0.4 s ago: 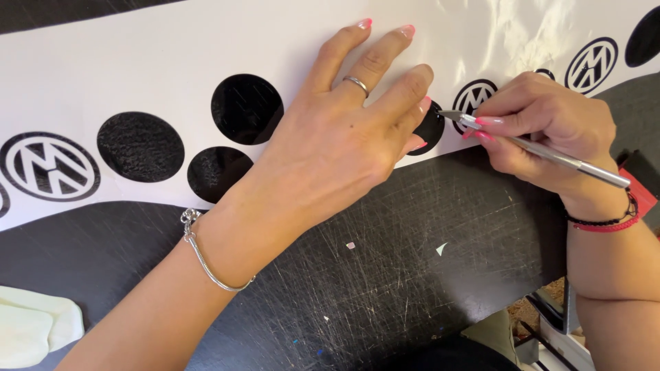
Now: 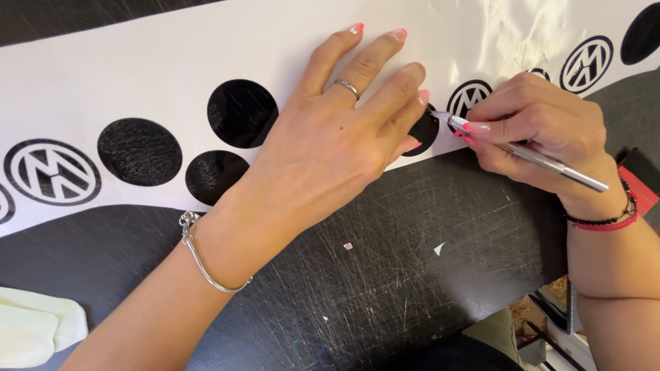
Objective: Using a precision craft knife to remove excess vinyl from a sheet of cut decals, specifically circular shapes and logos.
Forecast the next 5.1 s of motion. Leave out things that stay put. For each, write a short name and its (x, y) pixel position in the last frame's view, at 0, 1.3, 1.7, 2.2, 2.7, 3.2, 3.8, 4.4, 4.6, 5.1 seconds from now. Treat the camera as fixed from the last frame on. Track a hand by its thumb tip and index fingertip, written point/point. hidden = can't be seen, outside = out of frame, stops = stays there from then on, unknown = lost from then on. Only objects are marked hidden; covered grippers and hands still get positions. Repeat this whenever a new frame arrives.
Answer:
silver precision craft knife: (519, 150) (541, 148) (551, 141) (493, 145) (504, 150) (494, 148) (520, 159) (524, 166) stops
left hand: (421, 124)/(421, 95) (435, 181)/(426, 108) (428, 178)/(426, 110) (435, 166)/(419, 105) (432, 168)/(422, 104) (436, 164)/(421, 107) (432, 115)/(413, 127) (446, 135)/(427, 130) (452, 130)/(428, 131) (431, 111)/(423, 128)
right hand: (463, 127)/(482, 136) (483, 130)/(492, 130) (504, 132)/(486, 116) (459, 153)/(454, 102) (477, 143)/(452, 106) (461, 137)/(442, 106) (475, 145)/(471, 139) (482, 140)/(492, 152) (479, 145)/(499, 157) (479, 140)/(499, 157)

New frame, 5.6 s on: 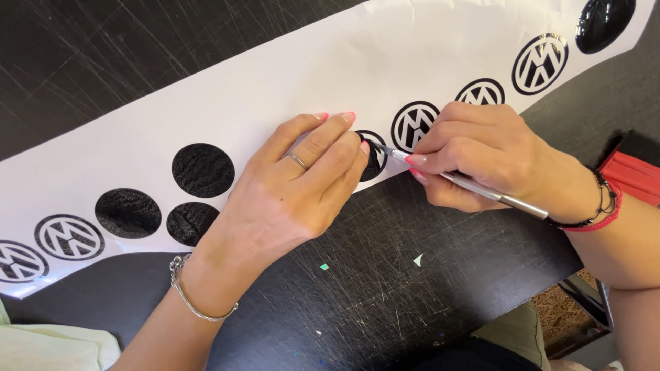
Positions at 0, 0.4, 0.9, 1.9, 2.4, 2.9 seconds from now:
silver precision craft knife: (458, 179) (459, 181) (457, 191) (465, 191) (472, 188) (471, 187)
left hand: (360, 149)/(360, 154) (346, 146)/(348, 163) (348, 160)/(350, 163) (352, 157)/(355, 154) (356, 160)/(356, 160) (344, 149)/(346, 165)
right hand: (415, 163)/(426, 166) (414, 162)/(428, 167) (409, 180)/(415, 177) (416, 175)/(429, 181) (421, 177)/(431, 179) (421, 176)/(434, 178)

